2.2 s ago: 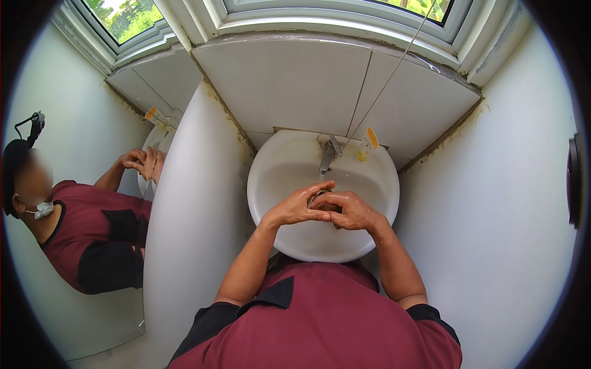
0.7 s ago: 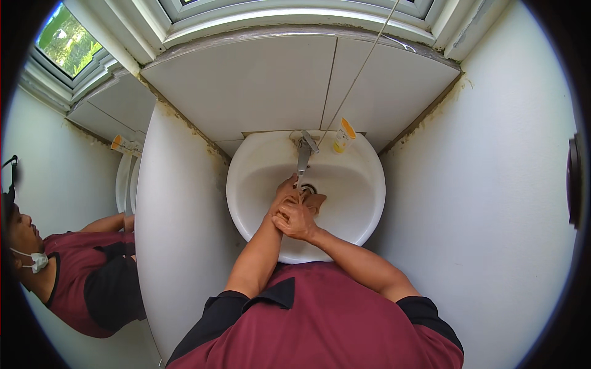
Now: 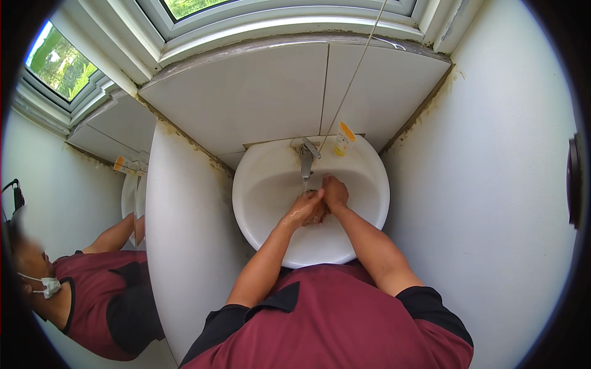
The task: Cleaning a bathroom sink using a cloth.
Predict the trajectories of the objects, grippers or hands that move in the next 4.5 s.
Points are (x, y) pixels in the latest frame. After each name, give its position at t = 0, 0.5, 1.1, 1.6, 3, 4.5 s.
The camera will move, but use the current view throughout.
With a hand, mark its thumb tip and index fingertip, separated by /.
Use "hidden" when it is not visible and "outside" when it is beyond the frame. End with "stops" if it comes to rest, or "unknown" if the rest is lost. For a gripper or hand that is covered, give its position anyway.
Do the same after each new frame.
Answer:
orange-brown cloth: (319, 211) (317, 207) (294, 219) (290, 222) (309, 218) (340, 219)
left hand: (320, 193)/(323, 198) (309, 210)/(307, 206) (319, 216)/(317, 202) (300, 224)/(297, 207) (301, 197)/(312, 197) (340, 229)/(333, 225)
right hand: (326, 178)/(326, 184) (285, 230)/(281, 214) (313, 192)/(304, 194) (300, 185)/(297, 190) (307, 195)/(312, 200) (337, 195)/(337, 201)

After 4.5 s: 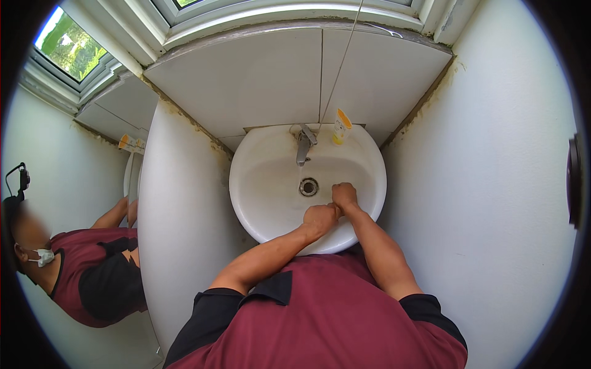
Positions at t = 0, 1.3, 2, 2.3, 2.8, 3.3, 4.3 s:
orange-brown cloth: (336, 209) (291, 193) (289, 194) (295, 200) (296, 199) (303, 201) (297, 194)
left hand: (335, 219)/(329, 214) (291, 198)/(280, 178) (270, 175)/(269, 174) (287, 179)/(289, 178) (307, 176)/(313, 182) (303, 175)/(305, 177) (305, 176)/(314, 178)
right hand: (335, 185)/(335, 191) (296, 171)/(291, 179) (303, 191)/(304, 182) (303, 180)/(301, 175) (303, 175)/(305, 178) (305, 172)/(309, 176) (313, 167)/(317, 175)

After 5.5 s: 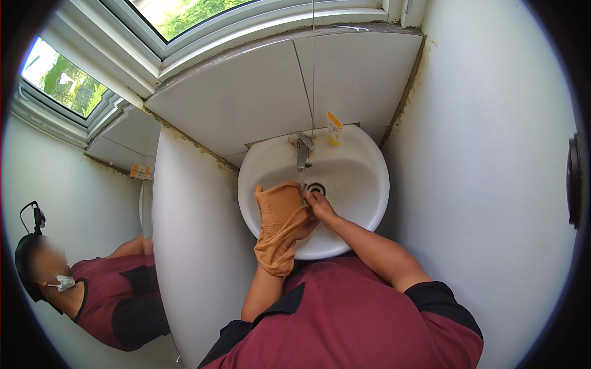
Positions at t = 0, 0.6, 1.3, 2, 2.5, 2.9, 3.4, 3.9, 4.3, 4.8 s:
orange-brown cloth: (282, 226) (277, 219) (289, 205) (306, 195) (295, 202) (295, 218) (308, 213) (303, 212) (299, 200) (312, 204)
left hand: (289, 219)/(292, 210) (287, 226)/(288, 202) (290, 196)/(310, 199) (299, 194)/(306, 195) (287, 196)/(294, 196) (286, 194)/(301, 194) (305, 194)/(310, 190) (303, 192)/(311, 190) (296, 188)/(303, 194) (289, 185)/(295, 185)
right hand: (304, 191)/(304, 199) (305, 179)/(300, 181) (272, 244)/(285, 241) (281, 218)/(294, 220) (304, 216)/(306, 203) (293, 214)/(286, 208) (302, 199)/(299, 192) (295, 204)/(298, 200) (282, 214)/(285, 210) (302, 204)/(303, 199)

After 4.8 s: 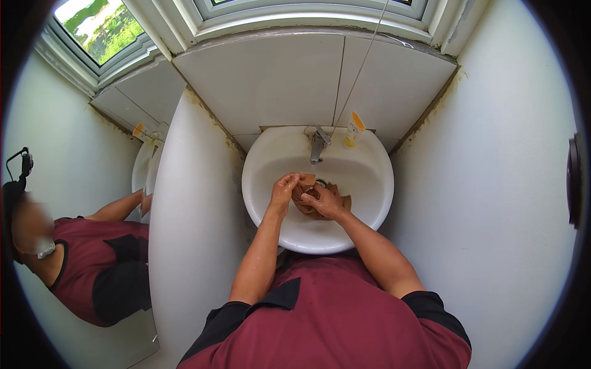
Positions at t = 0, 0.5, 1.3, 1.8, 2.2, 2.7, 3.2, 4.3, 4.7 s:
orange-brown cloth: (315, 198) (313, 198) (301, 183) (308, 202) (313, 198) (306, 196) (311, 205) (303, 202) (297, 188)
left hand: (297, 175)/(302, 177) (294, 184)/(296, 178) (266, 167)/(267, 152) (299, 199)/(297, 191) (299, 178)/(300, 174) (318, 174)/(323, 182) (319, 169)/(322, 175) (303, 175)/(301, 168) (284, 190)/(299, 194)
right hand: (305, 197)/(305, 192) (308, 185)/(311, 187) (314, 172)/(311, 171) (325, 180)/(325, 182) (333, 179)/(333, 180) (322, 176)/(325, 182) (318, 168)/(322, 177) (302, 183)/(302, 182) (283, 205)/(287, 203)

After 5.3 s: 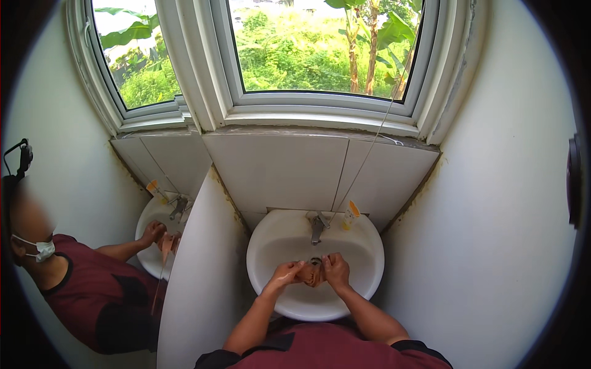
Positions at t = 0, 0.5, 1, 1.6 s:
left hand: (302, 261)/(304, 265) (289, 252)/(286, 253) (283, 262)/(284, 270) (302, 261)/(310, 264)
right hand: (325, 257)/(329, 260) (340, 253)/(335, 257) (303, 258)/(309, 257) (304, 267)/(307, 266)

